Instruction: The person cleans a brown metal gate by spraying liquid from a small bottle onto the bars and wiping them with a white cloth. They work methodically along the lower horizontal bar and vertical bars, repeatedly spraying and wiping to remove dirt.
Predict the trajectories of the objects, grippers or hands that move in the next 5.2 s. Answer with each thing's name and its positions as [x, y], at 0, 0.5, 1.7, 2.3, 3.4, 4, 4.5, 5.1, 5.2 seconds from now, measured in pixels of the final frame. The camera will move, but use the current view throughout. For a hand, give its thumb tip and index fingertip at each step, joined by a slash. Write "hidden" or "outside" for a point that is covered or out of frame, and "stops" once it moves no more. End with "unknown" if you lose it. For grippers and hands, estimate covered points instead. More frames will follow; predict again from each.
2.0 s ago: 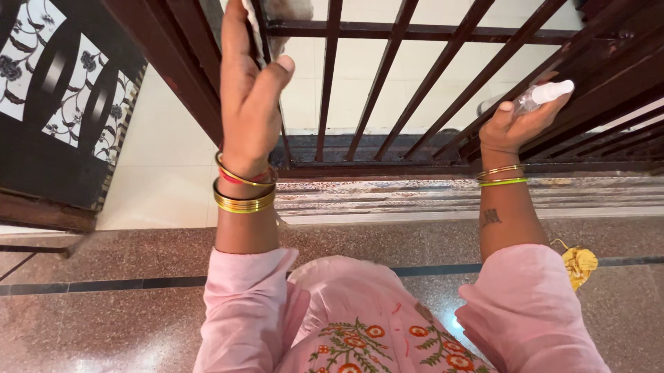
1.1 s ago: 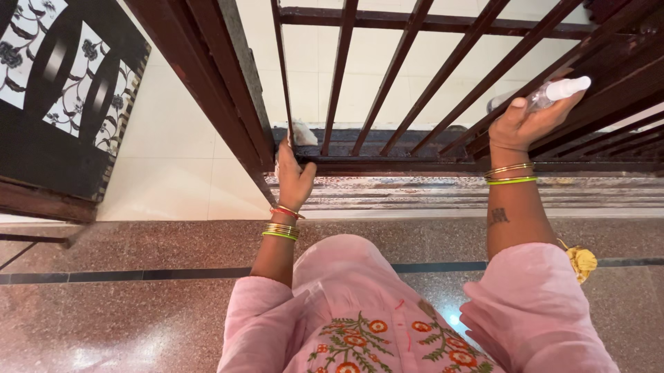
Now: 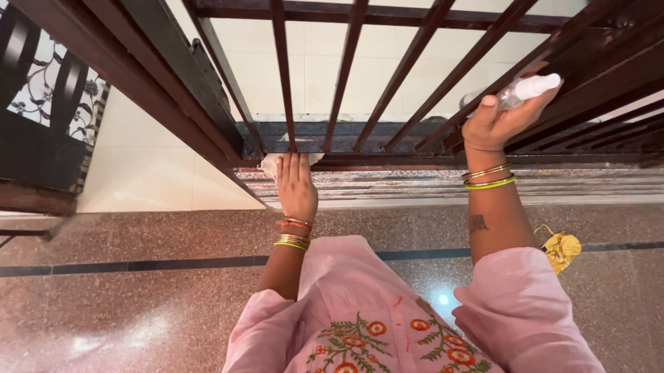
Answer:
small clear spray bottle: [513, 95] [476, 83] [425, 233] [338, 243] [289, 254] [288, 252] [326, 241] [435, 157] [455, 129]
white wiping cloth: [286, 163] [337, 144] [382, 153] [378, 153] [383, 147] [336, 150] [407, 153] [417, 168] [453, 158]
left hand: [300, 174]/[301, 152] [355, 171]/[358, 140] [381, 188]/[395, 159] [352, 250]/[337, 223] [302, 260]/[294, 234] [300, 259]/[295, 233] [337, 249]/[332, 223] [444, 165]/[447, 138] [459, 137]/[463, 111]
right hand: [490, 100]/[555, 80] [454, 86]/[492, 56] [418, 235]/[427, 226] [359, 224]/[365, 194] [344, 177]/[364, 155] [300, 193]/[317, 152] [375, 174]/[389, 153] [420, 180]/[416, 172] [453, 170]/[447, 164]

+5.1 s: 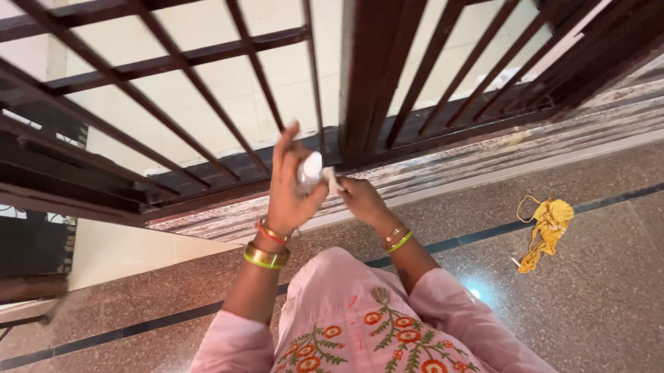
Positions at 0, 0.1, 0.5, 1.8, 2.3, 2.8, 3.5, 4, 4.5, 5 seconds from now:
small clear spray bottle: [308, 174] [319, 143] [321, 134] [327, 128] [330, 127] [321, 134] [421, 115] [430, 100] [443, 104] [442, 99]
white wiping cloth: [332, 180] [361, 163] [474, 124] [502, 106] [413, 138] [419, 134] [504, 103] [493, 106] [449, 117] [351, 139]
left hand: [321, 179]/[312, 155] [327, 150]/[319, 126] [336, 140]/[322, 119] [343, 134]/[329, 115] [344, 133]/[331, 111] [339, 136]/[325, 119] [436, 112]/[421, 93] [440, 113]/[427, 91] [445, 122]/[440, 92] [441, 119]/[437, 88]
right hand: [338, 190]/[334, 184] [364, 174]/[359, 169] [455, 140]/[466, 119] [455, 140]/[483, 112] [389, 176]/[396, 141] [396, 175]/[398, 143] [475, 144]/[481, 107] [465, 141]/[477, 99] [425, 158]/[427, 115] [360, 150]/[355, 132]

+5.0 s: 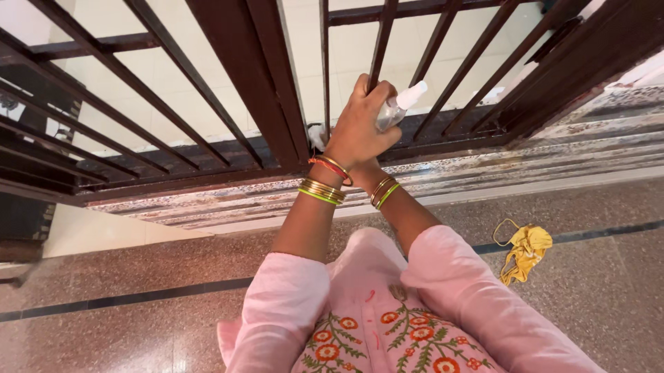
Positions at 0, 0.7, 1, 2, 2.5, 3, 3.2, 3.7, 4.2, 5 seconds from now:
small clear spray bottle: [396, 109] [399, 106] [389, 98] [377, 97] [384, 100] [382, 98] [383, 96] [380, 94] stops
white wiping cloth: [317, 138] [433, 144] [486, 161] [520, 116] [508, 122] [505, 131] [508, 125] [550, 67] [634, 14] [610, 43]
left hand: [394, 129]/[392, 97] [400, 128]/[393, 97] [396, 115]/[382, 90] [387, 111]/[375, 89] [394, 113]/[382, 92] [393, 111]/[381, 89] [393, 111]/[382, 88] [390, 108]/[378, 89] stops
right hand: [325, 150]/[322, 131] [417, 165]/[424, 141] [488, 161]/[483, 161] [486, 128]/[506, 116] [473, 145]/[500, 117] [477, 160]/[502, 132] [475, 152]/[500, 118] [539, 98]/[543, 60] [587, 51]/outside [555, 93]/[571, 85]

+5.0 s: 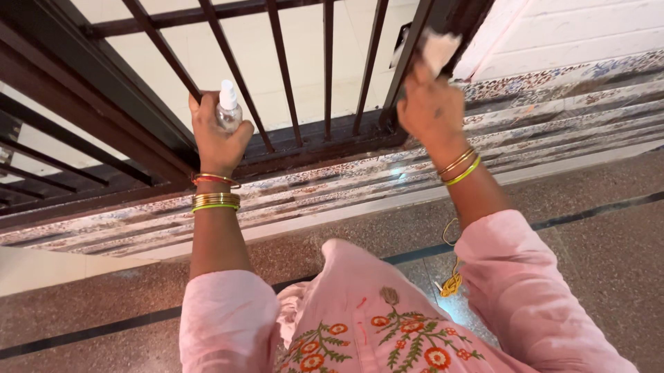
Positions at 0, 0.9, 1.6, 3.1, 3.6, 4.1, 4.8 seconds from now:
small clear spray bottle: [228, 108] [224, 112] [222, 116] [239, 129] [238, 132] [237, 132] [240, 139]
white wiping cloth: [439, 50] [403, 87] [379, 147] [289, 169] [285, 174] [383, 160] [440, 78]
left hand: [241, 122]/[226, 106] [239, 126]/[222, 106] [237, 127]/[220, 108] [243, 151]/[235, 121] [243, 151]/[235, 121] [245, 147]/[235, 122] [248, 151]/[241, 129]
right hand: [405, 98]/[418, 90] [395, 117]/[398, 91] [358, 175]/[367, 142] [246, 199]/[254, 173] [252, 202]/[258, 180] [360, 170]/[369, 146] [414, 85]/[412, 66]

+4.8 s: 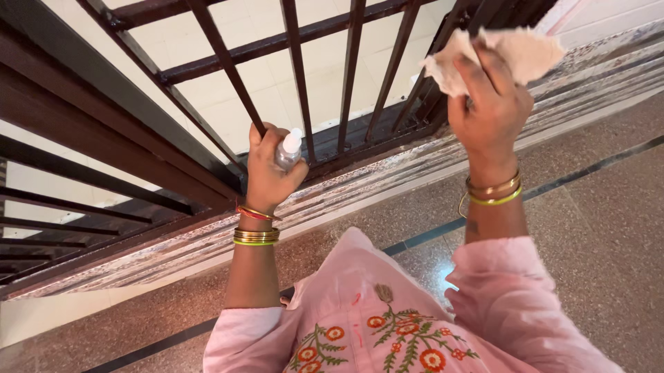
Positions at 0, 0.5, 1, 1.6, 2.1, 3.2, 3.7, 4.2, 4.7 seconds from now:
white wiping cloth: [492, 58] [481, 38] [424, 119] [410, 105] [460, 38] [407, 135] [377, 118] [428, 46] [407, 84]
right hand: [464, 68]/[461, 50] [441, 78]/[461, 48] [412, 153]/[412, 120] [408, 124]/[401, 95] [457, 71]/[459, 2] [387, 163]/[381, 120] [376, 143]/[371, 110] [410, 106]/[435, 34] [377, 121]/[373, 82]

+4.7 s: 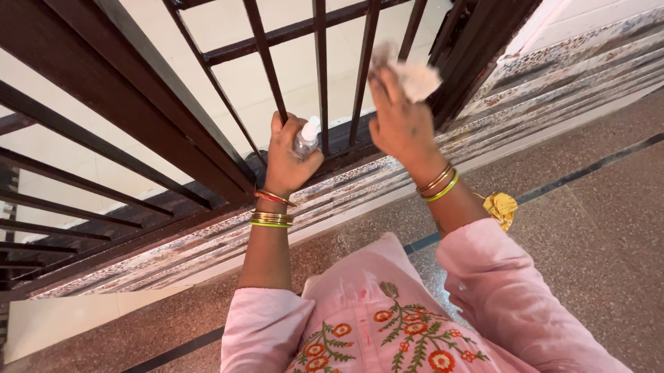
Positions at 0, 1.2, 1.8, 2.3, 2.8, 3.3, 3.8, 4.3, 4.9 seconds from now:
small clear spray bottle: [306, 139] [307, 140] [308, 141] [308, 143] [311, 147] [302, 157] [292, 160] [296, 167] [295, 165]
white wiping cloth: [409, 76] [390, 45] [365, 117] [354, 149] [354, 154] [342, 165] [330, 175] [311, 198] [359, 163]
left hand: [315, 151]/[308, 130] [314, 152]/[307, 132] [315, 153]/[308, 133] [314, 156]/[307, 134] [315, 163]/[306, 140] [304, 174]/[298, 147] [296, 181]/[288, 152] [296, 187]/[294, 160] [299, 179]/[293, 156]
right hand: [380, 113]/[376, 75] [412, 96]/[409, 19] [347, 147]/[337, 109] [339, 183]/[334, 143] [332, 180]/[326, 158] [304, 174]/[304, 162] [329, 183]/[333, 170] [282, 221]/[291, 186] [335, 192]/[345, 160]

